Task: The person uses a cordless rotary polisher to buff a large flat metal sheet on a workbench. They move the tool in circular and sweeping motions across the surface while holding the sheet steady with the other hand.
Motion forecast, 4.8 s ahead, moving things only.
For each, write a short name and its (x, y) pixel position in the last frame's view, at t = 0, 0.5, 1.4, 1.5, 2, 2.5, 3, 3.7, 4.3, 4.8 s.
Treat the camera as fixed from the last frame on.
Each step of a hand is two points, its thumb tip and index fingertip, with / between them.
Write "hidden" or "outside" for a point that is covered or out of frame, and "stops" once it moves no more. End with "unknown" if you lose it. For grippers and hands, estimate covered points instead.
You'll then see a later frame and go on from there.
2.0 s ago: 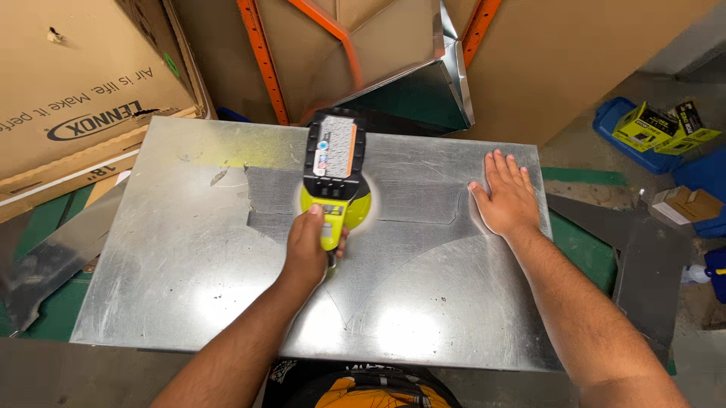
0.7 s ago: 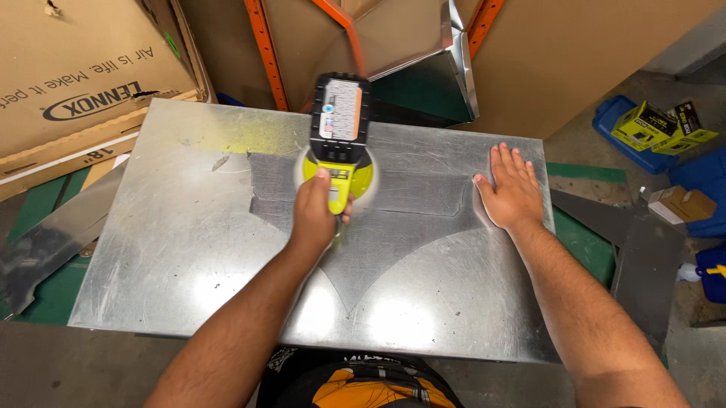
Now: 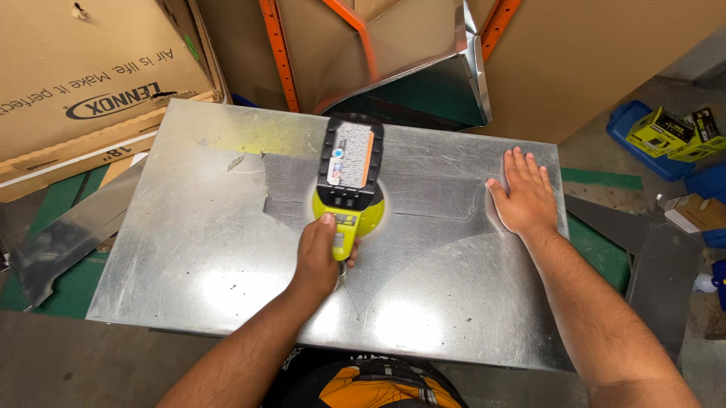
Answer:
lime-green and black cordless polisher: (347, 194) (356, 163) (314, 192) (323, 194) (342, 167) (291, 170) (328, 194) (307, 156) (287, 193) (312, 163)
left hand: (329, 212)/(358, 238) (340, 179)/(368, 208) (295, 209)/(332, 237) (305, 213)/(339, 238) (327, 185)/(356, 211) (274, 184)/(312, 208) (309, 212)/(344, 238) (292, 172)/(326, 195) (271, 212)/(312, 237) (299, 185)/(329, 201)

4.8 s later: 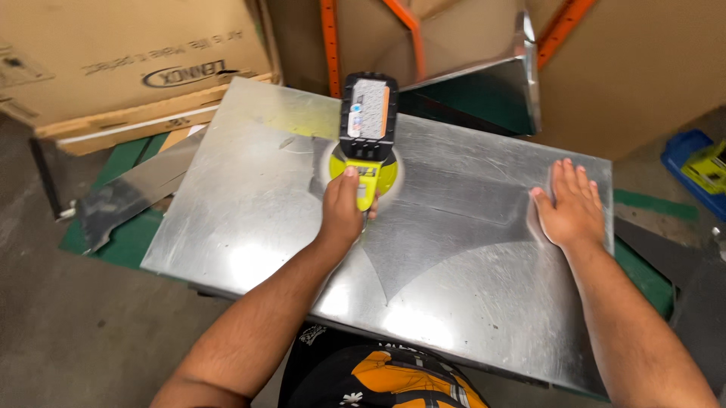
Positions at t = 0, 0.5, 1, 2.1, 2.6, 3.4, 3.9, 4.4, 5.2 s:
lime-green and black cordless polisher: (364, 150) (329, 138) (314, 167) (340, 124) (335, 158) (359, 132) (324, 164) (334, 167) (367, 150)
left hand: (349, 169)/(375, 188) (318, 154)/(348, 172) (300, 186)/(332, 207) (328, 139)/(354, 159) (320, 174)/(350, 196) (344, 148)/(373, 170) (306, 182)/(341, 210) (316, 186)/(346, 207) (348, 164)/(374, 186)

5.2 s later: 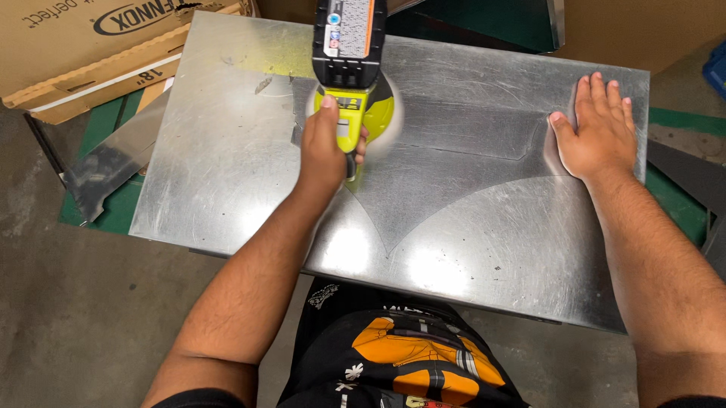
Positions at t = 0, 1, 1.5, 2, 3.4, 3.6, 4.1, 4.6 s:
lime-green and black cordless polisher: (349, 82) (377, 119) (347, 97) (335, 153) (397, 96) (392, 124) (397, 187) (386, 219)
left hand: (328, 101)/(363, 125) (354, 141)/(388, 169) (323, 114)/(358, 145) (309, 177)/(347, 205) (372, 115)/(402, 143) (367, 145)/(396, 180) (366, 216)/(397, 242) (354, 254)/(388, 276)

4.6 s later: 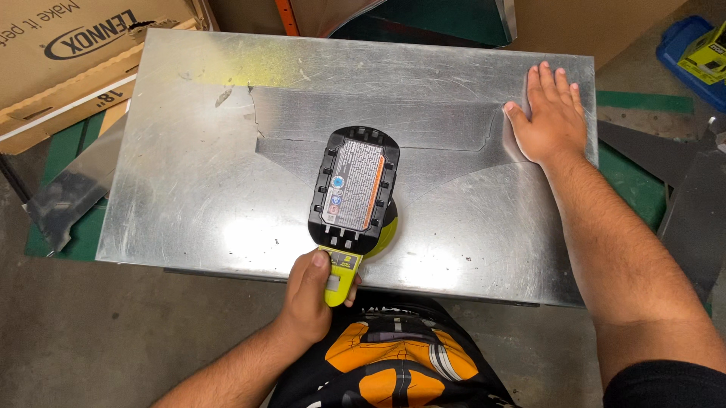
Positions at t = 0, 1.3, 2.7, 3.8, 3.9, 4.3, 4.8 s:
lime-green and black cordless polisher: (352, 218) (361, 133) (377, 182) (317, 117) (312, 134) (347, 175) (397, 130)
left hand: (321, 255)/(359, 274) (337, 155)/(369, 182) (350, 212)/(384, 238) (297, 135)/(336, 169) (293, 158)/(332, 190) (322, 203)/(354, 229) (373, 155)/(402, 189)

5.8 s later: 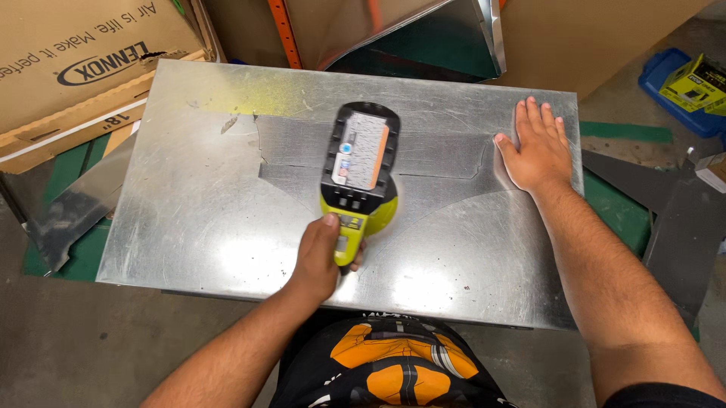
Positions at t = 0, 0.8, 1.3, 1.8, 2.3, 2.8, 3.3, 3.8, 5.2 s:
lime-green and black cordless polisher: (356, 192) (410, 124) (363, 159) (428, 171) (420, 119) (367, 164) (456, 167) (452, 115) (438, 115)
left hand: (332, 211)/(364, 243) (389, 141)/(413, 175) (342, 176)/(372, 211) (403, 194)/(426, 220) (401, 140)/(424, 168) (344, 180)/(373, 214) (428, 191)/(447, 217) (435, 135)/(453, 161) (423, 131)/(442, 156)

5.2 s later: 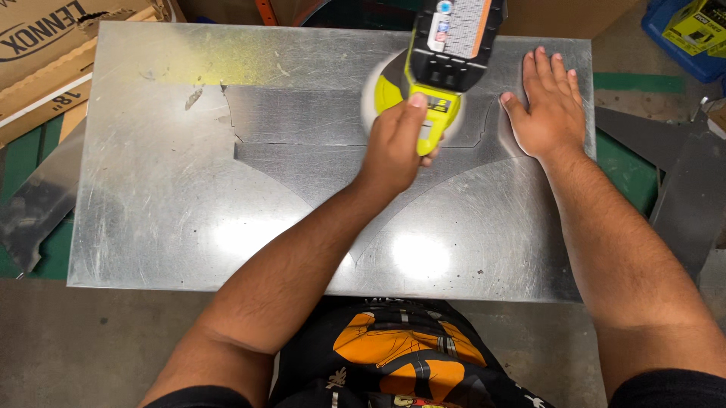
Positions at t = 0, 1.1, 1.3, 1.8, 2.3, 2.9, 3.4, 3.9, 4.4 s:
lime-green and black cordless polisher: (437, 77) (430, 88) (393, 81) (329, 119) (387, 144) (380, 90) (377, 148) (430, 124) (350, 104)
left hand: (419, 98)/(442, 127) (411, 126)/(433, 156) (377, 106)/(404, 128) (304, 153)/(344, 178) (357, 184)/(381, 217) (361, 124)/(395, 148) (347, 182)/(383, 211) (407, 160)/(423, 199) (330, 131)/(366, 163)

